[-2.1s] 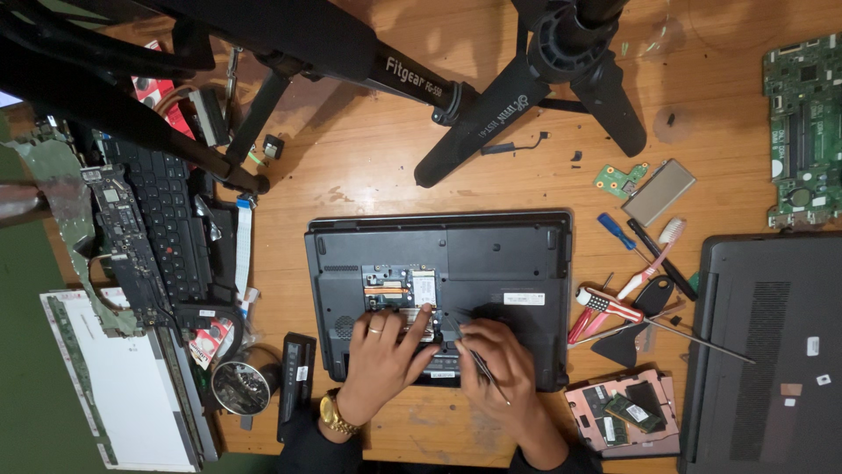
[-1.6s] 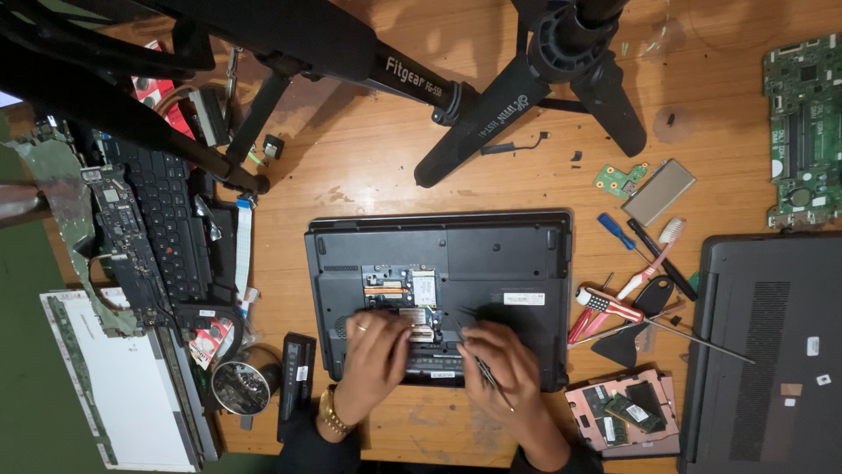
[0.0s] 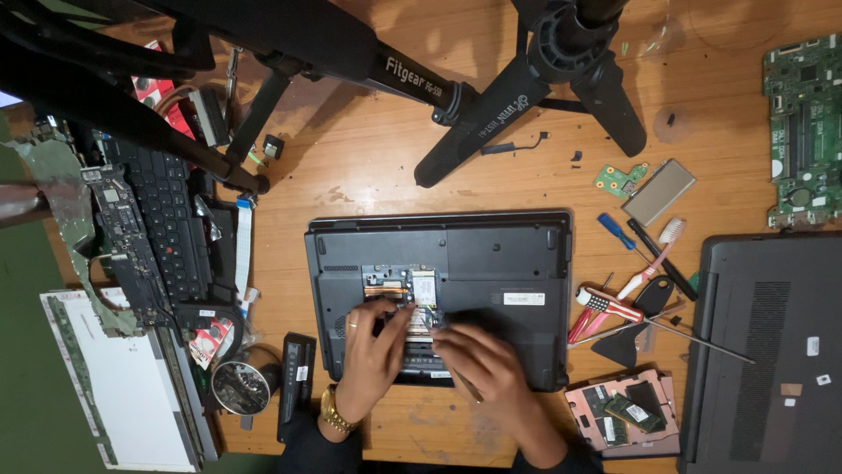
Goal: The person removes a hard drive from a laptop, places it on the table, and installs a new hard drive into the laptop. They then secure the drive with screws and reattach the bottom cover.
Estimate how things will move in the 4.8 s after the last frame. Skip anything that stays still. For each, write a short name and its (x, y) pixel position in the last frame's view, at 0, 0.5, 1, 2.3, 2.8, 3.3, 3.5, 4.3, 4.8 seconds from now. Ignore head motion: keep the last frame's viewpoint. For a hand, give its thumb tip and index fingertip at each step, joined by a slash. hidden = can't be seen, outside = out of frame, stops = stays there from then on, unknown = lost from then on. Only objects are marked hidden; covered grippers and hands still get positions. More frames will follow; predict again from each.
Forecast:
metal tweezers: (466, 383) (466, 381) (468, 369) (467, 365) (472, 373) (469, 373) (466, 370) (465, 355) (458, 361)
left hand: (403, 325)/(410, 303) (404, 324)/(414, 307) (402, 323)/(413, 314) (416, 328)/(423, 318) (416, 322)/(423, 309) (412, 319)/(422, 302) (411, 320)/(422, 303) (441, 379)/(424, 348) (441, 376)/(425, 346)

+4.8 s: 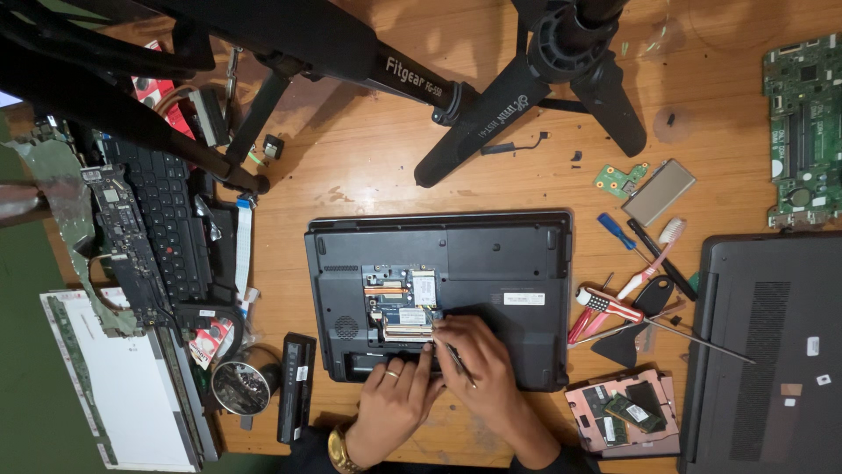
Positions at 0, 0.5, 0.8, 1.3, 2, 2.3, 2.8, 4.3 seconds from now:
metal tweezers: (458, 361) (456, 363) (455, 362) (456, 364) (457, 364) (459, 376) (469, 380) (466, 402)
left hand: (440, 376)/(425, 346) (440, 376)/(426, 345) (438, 377)/(426, 346) (424, 356)/(409, 314) (428, 350)/(419, 305) (431, 350)/(421, 305) (436, 354)/(421, 307) (389, 325)/(380, 310)

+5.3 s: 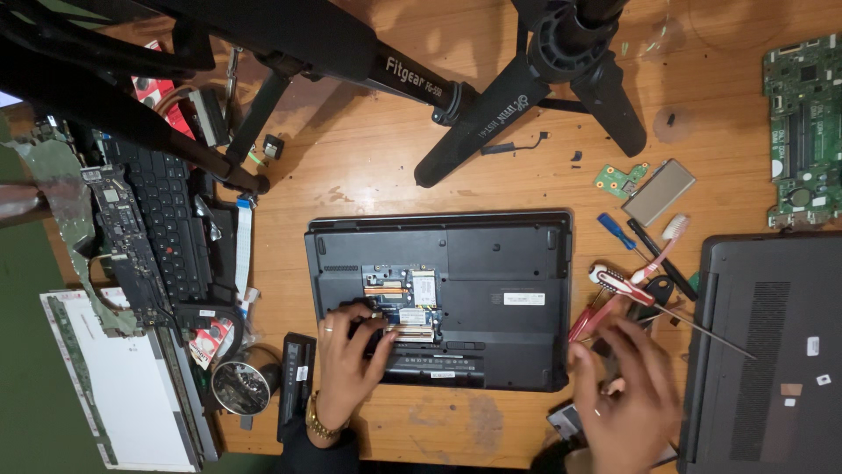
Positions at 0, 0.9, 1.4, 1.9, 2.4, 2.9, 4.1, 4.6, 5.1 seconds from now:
green RAM stick with white label: hidden (609, 422) (620, 410) (558, 384) (488, 353) (407, 318) stops
copper-lined laptop access cover: (589, 421) (605, 426) (605, 429) (612, 430) stops
left hand: (394, 334)/(382, 322) (398, 335)/(385, 320) (377, 337)/(370, 326) (318, 332)/(317, 325) (376, 338)/(365, 321) (377, 336)/(381, 334) (364, 338)/(380, 315) (378, 329)/(380, 315) (378, 327)/(379, 316)
right hand: (581, 355)/(607, 337) (588, 427)/(627, 409) (611, 424)/(629, 419) (531, 418)/(532, 407) (436, 376)/(415, 350) (432, 346)/(430, 333) (434, 333)/(429, 324) stops

